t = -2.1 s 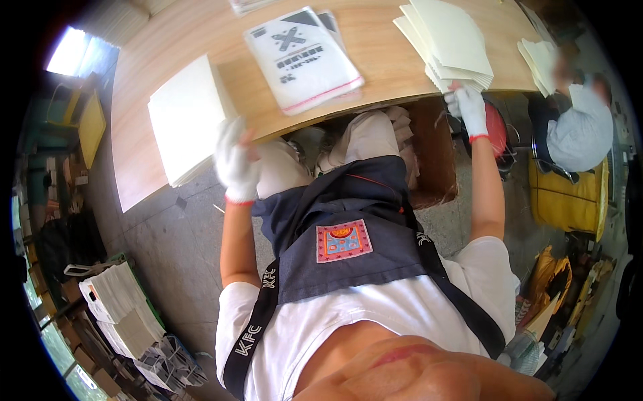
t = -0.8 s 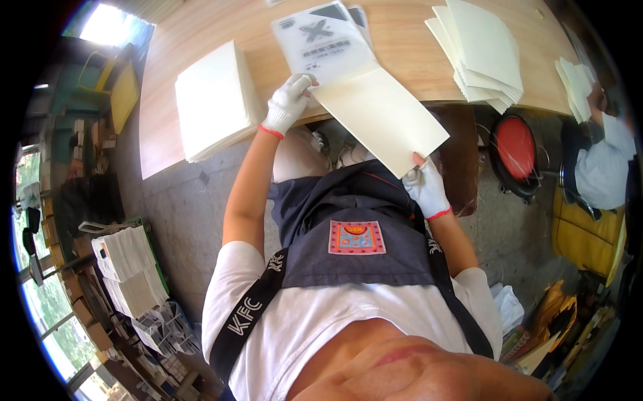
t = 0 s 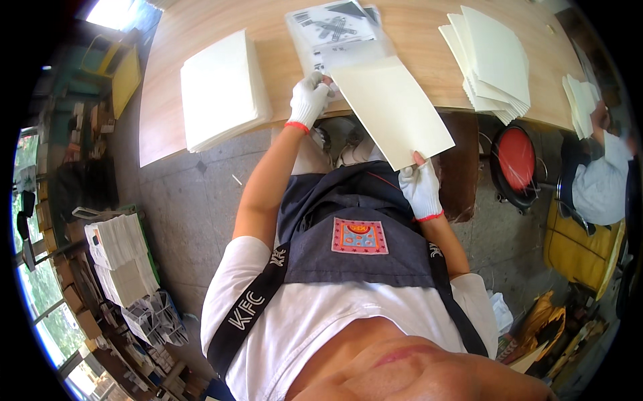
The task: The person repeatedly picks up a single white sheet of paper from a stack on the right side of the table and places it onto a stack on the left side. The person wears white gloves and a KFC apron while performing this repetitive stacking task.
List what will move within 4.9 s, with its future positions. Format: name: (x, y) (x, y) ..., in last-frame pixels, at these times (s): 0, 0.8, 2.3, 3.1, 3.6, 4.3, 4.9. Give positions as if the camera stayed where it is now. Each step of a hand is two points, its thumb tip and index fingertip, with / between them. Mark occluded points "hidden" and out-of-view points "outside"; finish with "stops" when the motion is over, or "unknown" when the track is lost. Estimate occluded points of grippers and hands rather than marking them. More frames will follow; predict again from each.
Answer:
cream paper sheet: (392, 110) (363, 104) (338, 73) (238, 78) (219, 88) stops
printed clear plastic bag: (340, 48) (348, 74) (338, 75) (237, 78) (219, 88) stops
cream paper sheet: (496, 52) (496, 52) (496, 52) (496, 52) (496, 52) (501, 60) (421, 107)
left hand: (327, 83)/(330, 83) (363, 136)/(366, 130) (316, 129)/(312, 129) (210, 125)/(210, 119) (197, 146)/(183, 133) (328, 105)/(331, 91) (307, 83)/(313, 75)
right hand: (417, 151)/(414, 146) (385, 145)/(380, 140) (390, 125)/(387, 113) (300, 91)/(302, 96) (291, 82)/(292, 64) (494, 91)/(489, 91) (470, 131)/(464, 122)

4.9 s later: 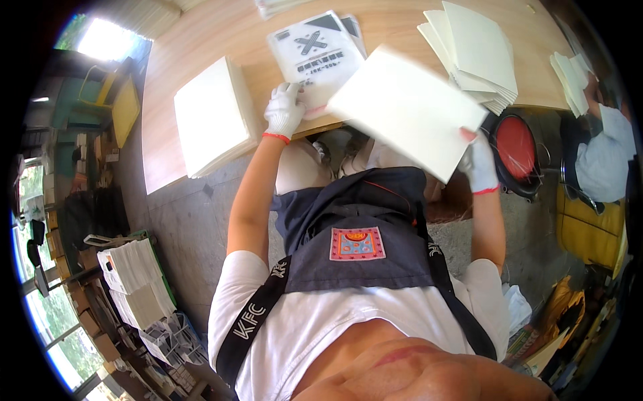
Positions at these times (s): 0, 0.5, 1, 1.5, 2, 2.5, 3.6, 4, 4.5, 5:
cream paper sheet: (407, 110) (372, 122) (369, 123) (335, 79) (331, 79) (329, 92) (226, 108) (209, 118) stops
printed clear plastic bag: (316, 62) (319, 57) (323, 67) (332, 77) (332, 81) (330, 94) (226, 108) (209, 118) stops
cream paper sheet: (480, 46) (480, 46) (480, 46) (480, 46) (480, 46) (480, 46) (480, 46) (480, 46) (482, 47) (476, 70)
left hand: (296, 101)/(300, 92) (298, 100)/(309, 89) (330, 105)/(322, 95) (353, 136)/(358, 136) (319, 140)/(323, 145) (299, 156)/(296, 151) (198, 156)/(199, 149) (192, 177)/(182, 167) (283, 156)/(286, 153) (310, 103)/(315, 89)
right hand: (460, 126)/(454, 118) (415, 146)/(411, 139) (412, 155)/(406, 146) (376, 117)/(364, 113) (331, 144)/(332, 138) (447, 169)/(450, 164) (282, 108)/(283, 117) (281, 100)/(277, 112) (478, 75)/(474, 70) (488, 109)/(485, 107)

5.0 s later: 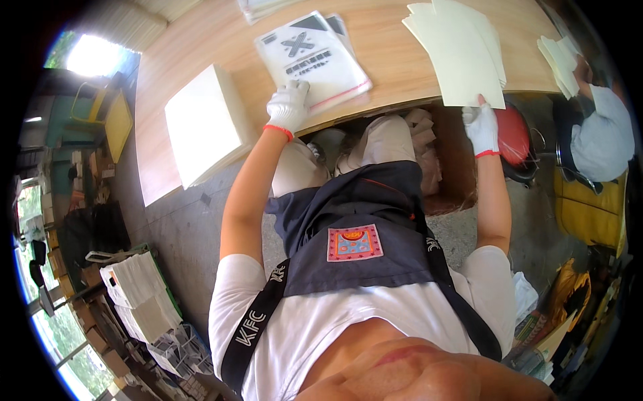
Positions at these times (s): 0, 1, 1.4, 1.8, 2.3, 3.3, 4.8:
cream paper sheet: (462, 58) (366, 119) (367, 111) (358, 126) (317, 82) (313, 90) (203, 126)
printed clear plastic bag: (312, 63) (306, 60) (307, 62) (315, 76) (318, 84) (314, 92) (203, 126)
left hand: (300, 105)/(304, 91) (284, 96)/(292, 87) (302, 104)/(306, 83) (355, 128)/(350, 117) (323, 144)/(328, 141) (303, 154)/(306, 147) (220, 196)/(212, 189)
right hand: (477, 96)/(474, 95) (412, 142)/(406, 133) (404, 148)/(398, 137) (395, 156)/(387, 150) (346, 131)/(337, 130) (407, 134)/(403, 123) (431, 62)/(425, 61)

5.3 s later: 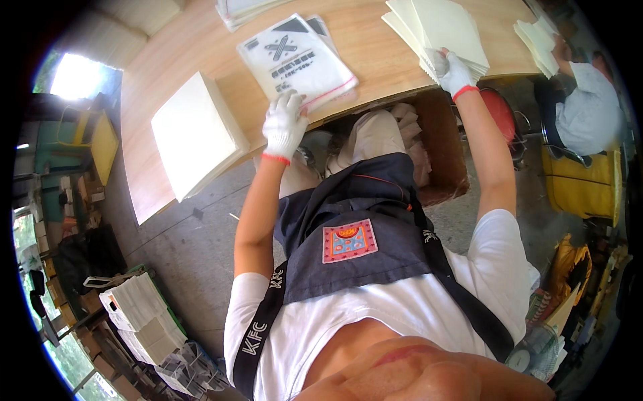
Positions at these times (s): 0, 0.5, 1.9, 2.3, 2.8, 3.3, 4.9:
cream paper sheet: (448, 30) (432, 60) (319, 96) (299, 84) (299, 87) (300, 89) (206, 117)
printed clear plastic bag: (297, 65) (295, 67) (307, 86) (302, 86) (301, 89) (301, 91) (206, 117)
left hand: (298, 114)/(300, 102) (277, 103)/(280, 94) (333, 138)/(336, 134) (306, 142)/(309, 143) (297, 152)/(301, 154) (291, 153)/(296, 157) (188, 179)/(186, 170)
right hand: (444, 51)/(439, 50) (455, 101)/(454, 93) (354, 127)/(350, 122) (328, 131)/(322, 132) (381, 106)/(379, 106) (305, 155)/(302, 148) (278, 124)/(278, 128)

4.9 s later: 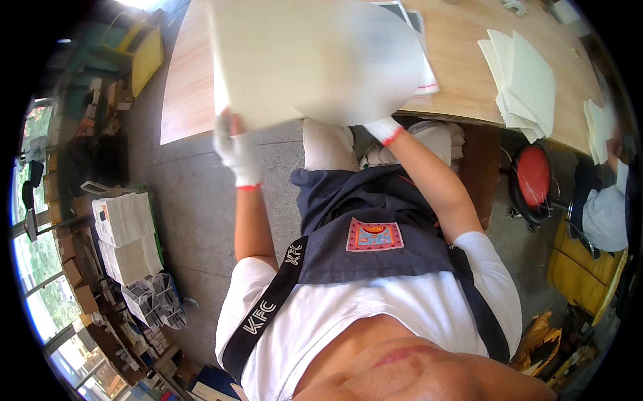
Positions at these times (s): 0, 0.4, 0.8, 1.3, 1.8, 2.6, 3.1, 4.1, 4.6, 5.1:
cream paper sheet: (281, 60) (256, 74) stops
printed clear plastic bag: (281, 60) (256, 74) stops
cream paper sheet: (532, 82) (532, 82) (533, 81) (528, 91) (487, 92) (424, 113) (397, 94) (379, 73) (372, 81) (357, 77)
printed clear plastic bag: (397, 50) (397, 50) (397, 50) (397, 50) (390, 49) (389, 47) (390, 70) (380, 76) (373, 81) (357, 77)
left hand: (236, 116)/(235, 106) (214, 143)/(205, 131) (297, 145)/(298, 135) (355, 107)/(359, 96) (349, 77)/(353, 69) (364, 88)/(357, 67) (390, 130)/(394, 127) (341, 132)/(341, 129) (341, 125)/(336, 128) (323, 115)/(321, 109)
right hand: (345, 96)/(343, 99) (378, 68)/(374, 70) (509, 90)/(514, 87) (512, 138)/(504, 141) (517, 134)/(515, 125) (453, 151)/(449, 144) (419, 136)/(414, 129) (481, 164)/(483, 160) (413, 119)/(417, 117) (402, 114)/(397, 116)

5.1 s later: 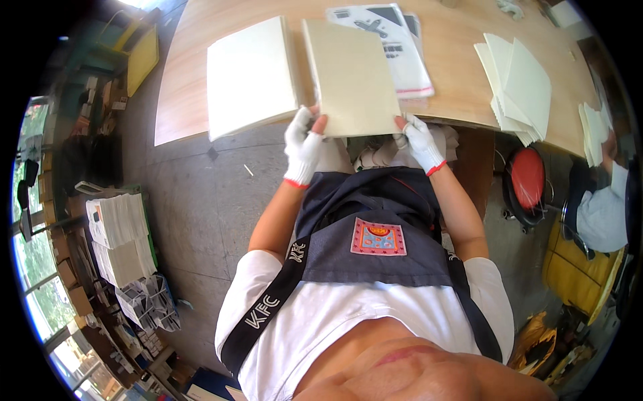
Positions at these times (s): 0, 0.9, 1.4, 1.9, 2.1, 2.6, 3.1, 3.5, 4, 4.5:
cream paper sheet: (354, 80) (248, 75) stops
printed clear plastic bag: (354, 80) (248, 75) stops
cream paper sheet: (528, 85) (534, 90) (528, 95) (522, 93) (475, 108) (421, 125) (421, 122) (383, 90) (377, 72) (372, 77)
printed clear plastic bag: (390, 45) (390, 45) (390, 45) (388, 52) (382, 51) (388, 49) (381, 59) (383, 86) (378, 76) (374, 81)
left hand: (319, 118)/(317, 111) (268, 155)/(267, 144) (333, 131)/(338, 125) (350, 85)/(356, 69) (343, 82)/(348, 74) (349, 83)/(360, 76) (385, 103)/(380, 91) (391, 136)/(391, 132) (352, 130)/(353, 133) (339, 139)/(338, 138)
right hand: (397, 117)/(392, 120) (500, 89)/(508, 86) (501, 127)/(506, 124) (525, 132)/(523, 126) (501, 146)/(498, 135) (447, 159)/(443, 149) (445, 168)/(439, 159) (408, 134)/(402, 127) (369, 135)/(368, 129) (475, 151)/(476, 151)

